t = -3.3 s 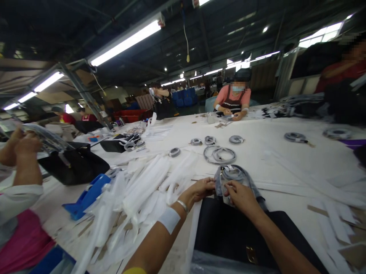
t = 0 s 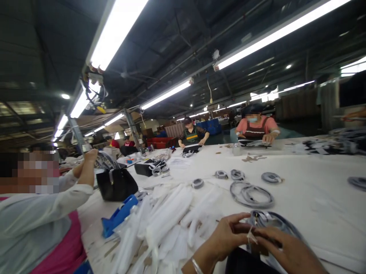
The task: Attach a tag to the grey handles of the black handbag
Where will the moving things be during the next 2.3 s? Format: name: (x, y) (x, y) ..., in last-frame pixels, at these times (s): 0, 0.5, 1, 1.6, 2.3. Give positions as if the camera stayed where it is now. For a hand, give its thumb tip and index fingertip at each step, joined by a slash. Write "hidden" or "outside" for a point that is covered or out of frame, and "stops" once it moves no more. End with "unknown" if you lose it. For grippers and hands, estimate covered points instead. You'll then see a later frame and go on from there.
black handbag with grey handles and plastic band: (257, 263) outside outside outside outside
small brown cardboard tag: hidden hidden (244, 237) (216, 251) hidden
left hand: (257, 244)/(250, 216) (263, 255)/(252, 213) (248, 240)/(236, 214) (219, 246)/(206, 228) outside
right hand: (256, 236)/(251, 236) (261, 245)/(247, 237) (262, 231)/(254, 229) (260, 241)/(251, 239) outside

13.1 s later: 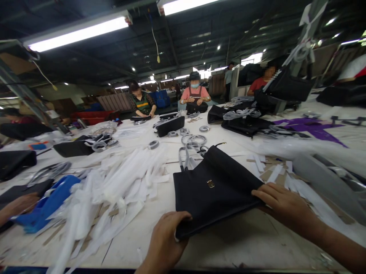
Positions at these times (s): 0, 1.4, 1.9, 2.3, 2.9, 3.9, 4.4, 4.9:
black handbag with grey handles and gold clasp: (216, 190) (222, 197) (225, 166) (224, 203) (219, 201) (158, 207) stops
left hand: (186, 234)/(191, 219) (204, 216)/(205, 201) (225, 191)/(222, 183) (233, 259)/(238, 248) (181, 199)/(178, 192) (215, 215)/(212, 197) unknown
right hand: (257, 201)/(250, 195) (249, 197)/(238, 191) (215, 144)/(211, 140) (203, 215)/(195, 203) (254, 194)/(253, 188) (220, 202)/(213, 195) unknown

